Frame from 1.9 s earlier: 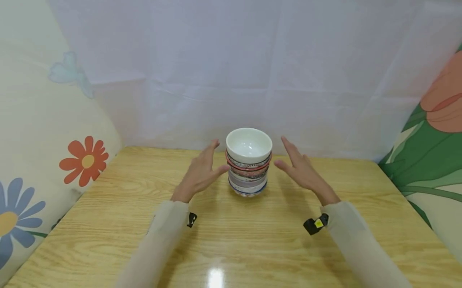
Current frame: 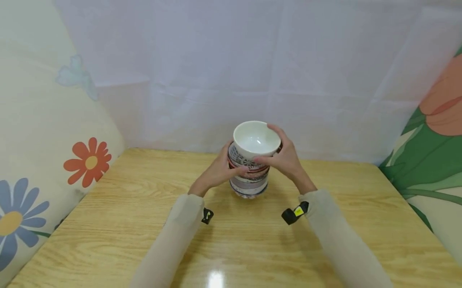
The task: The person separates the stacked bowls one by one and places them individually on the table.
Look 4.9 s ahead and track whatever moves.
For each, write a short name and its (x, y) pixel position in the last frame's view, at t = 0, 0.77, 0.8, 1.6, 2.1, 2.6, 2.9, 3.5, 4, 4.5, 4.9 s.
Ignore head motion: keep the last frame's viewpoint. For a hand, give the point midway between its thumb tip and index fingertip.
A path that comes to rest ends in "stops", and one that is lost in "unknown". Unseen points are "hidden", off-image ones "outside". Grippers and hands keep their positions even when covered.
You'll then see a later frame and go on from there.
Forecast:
plain white bowl: (257, 140) (296, 139) (298, 140) (297, 173) (292, 180) (291, 183) stops
right hand: (253, 141) (294, 141) (296, 142) (295, 173) (291, 182) (288, 184) (288, 185) (287, 184) (288, 175) (275, 157) (259, 150)

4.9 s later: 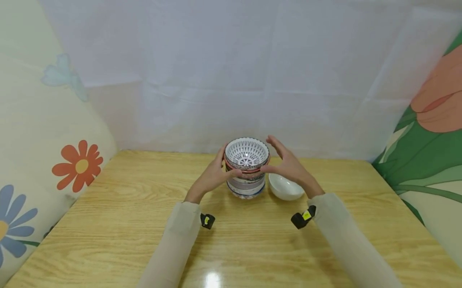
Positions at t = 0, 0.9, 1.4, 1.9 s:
right hand: (256, 150) (243, 153) (243, 153) (246, 148)

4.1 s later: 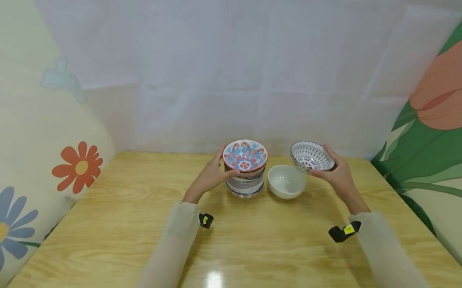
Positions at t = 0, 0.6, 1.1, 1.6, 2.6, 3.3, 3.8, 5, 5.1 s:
white bowl with black lattice pattern: (312, 158) (327, 173) (328, 181) stops
right hand: (310, 156) (325, 172) (327, 179) (326, 182) (327, 185) (332, 178) (318, 167) (259, 154) (255, 154)

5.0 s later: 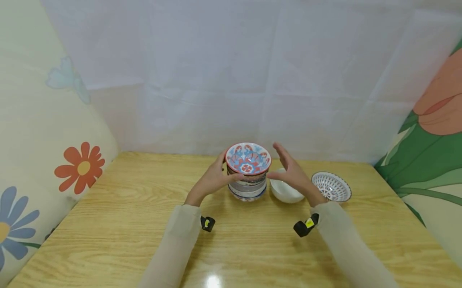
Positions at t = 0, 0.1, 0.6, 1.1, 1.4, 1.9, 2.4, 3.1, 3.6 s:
red and blue patterned bowl: (248, 159) (248, 159) (249, 159) (248, 159) (249, 160) (249, 159) (252, 154) (265, 146) (280, 146)
right hand: (262, 157) (259, 157) (249, 157) (246, 158) (246, 159) (247, 158) (251, 154) (264, 146) (280, 146)

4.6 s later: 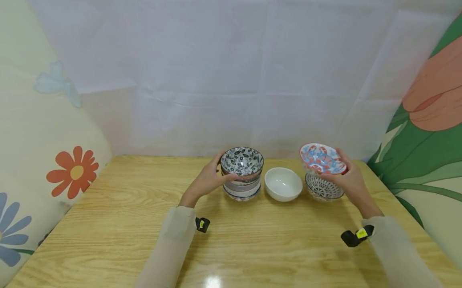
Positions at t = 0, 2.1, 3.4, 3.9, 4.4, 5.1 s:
red and blue patterned bowl: (323, 160) hidden (366, 189) stops

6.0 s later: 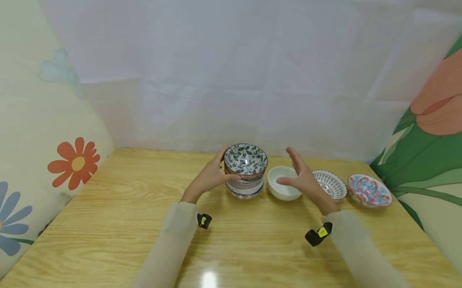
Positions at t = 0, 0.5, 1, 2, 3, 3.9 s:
dark leaf-patterned bowl: (245, 161) (245, 161) (246, 162) (246, 161) (256, 160) (264, 199)
right hand: (274, 162) (252, 160) (245, 161) (244, 161) (255, 162) (264, 200)

